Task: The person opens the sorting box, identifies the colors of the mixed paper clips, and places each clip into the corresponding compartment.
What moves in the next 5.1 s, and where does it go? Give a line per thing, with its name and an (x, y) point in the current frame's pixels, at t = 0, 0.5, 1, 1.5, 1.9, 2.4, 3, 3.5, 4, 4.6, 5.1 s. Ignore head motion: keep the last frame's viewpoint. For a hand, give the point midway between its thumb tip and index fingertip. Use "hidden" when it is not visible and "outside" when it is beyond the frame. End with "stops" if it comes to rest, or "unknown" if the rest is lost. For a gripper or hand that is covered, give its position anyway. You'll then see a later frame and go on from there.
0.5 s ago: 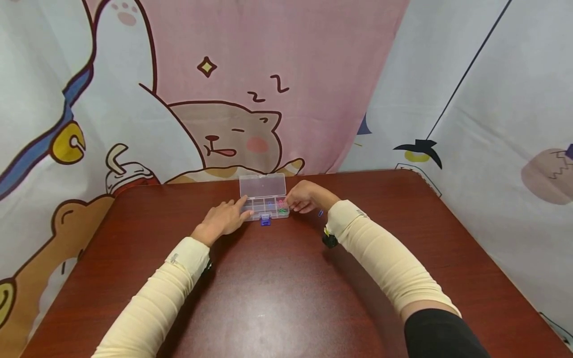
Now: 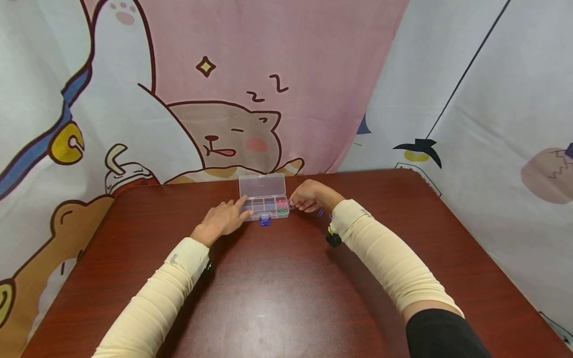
blue paper clip: (320, 213) (320, 213) (320, 213) (320, 213) (319, 213) (319, 212) (294, 200) (273, 199) hidden hidden hidden
right hand: (297, 204) (314, 200) (330, 207) (328, 210) (328, 212) (329, 210) (305, 199) (282, 198) (280, 197) (282, 197) (301, 199)

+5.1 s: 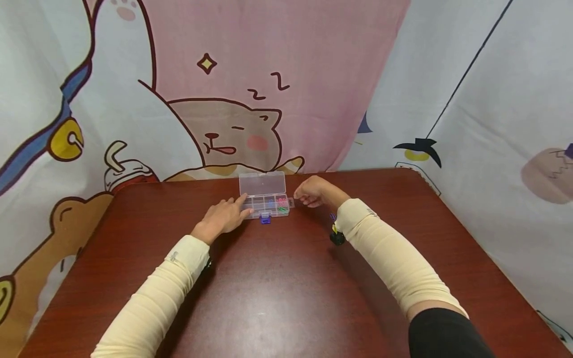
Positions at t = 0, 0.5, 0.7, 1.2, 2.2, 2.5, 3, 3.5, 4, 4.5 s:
blue paper clip: (333, 217) (333, 217) (333, 217) (333, 217) (333, 217) (334, 218) (329, 213) (301, 207) (275, 198) hidden
right hand: (301, 197) (334, 207) (340, 210) (344, 213) (339, 215) (339, 215) (333, 209) (306, 202) (283, 197) unknown

